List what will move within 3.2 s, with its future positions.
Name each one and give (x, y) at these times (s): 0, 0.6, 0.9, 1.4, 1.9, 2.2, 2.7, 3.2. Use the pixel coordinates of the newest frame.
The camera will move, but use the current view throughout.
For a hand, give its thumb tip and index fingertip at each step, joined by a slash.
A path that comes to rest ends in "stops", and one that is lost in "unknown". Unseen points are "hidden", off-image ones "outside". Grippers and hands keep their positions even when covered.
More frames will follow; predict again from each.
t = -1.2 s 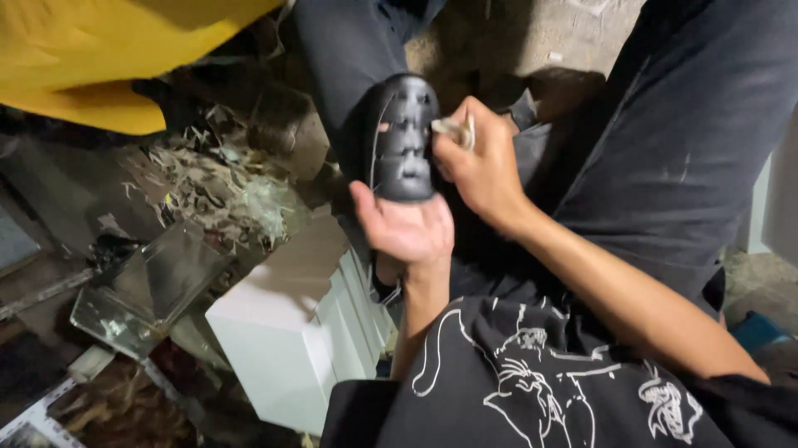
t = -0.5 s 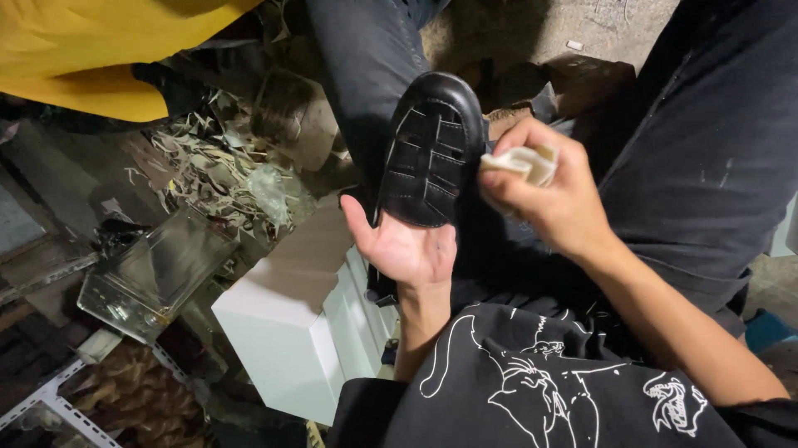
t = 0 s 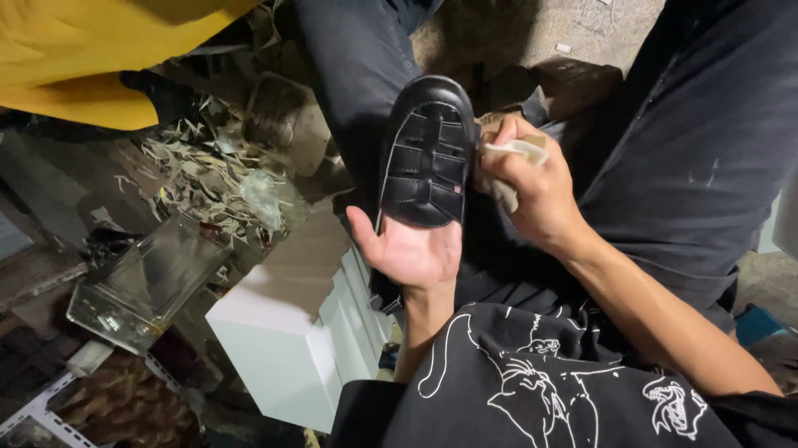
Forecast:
left hand: (358, 205)/(399, 143) (340, 210)/(392, 147) (337, 213)/(390, 153) (359, 215)/(402, 149) (368, 213)/(411, 147) (368, 209)/(411, 141) (344, 208)/(415, 143) (368, 219)/(410, 153)
right hand: (478, 160)/(489, 160) (494, 148)/(494, 150) (495, 162)/(499, 151) (462, 174)/(474, 167) (476, 176)/(481, 169) (471, 187)/(476, 180) (479, 175)/(503, 180) (474, 178)/(485, 173)

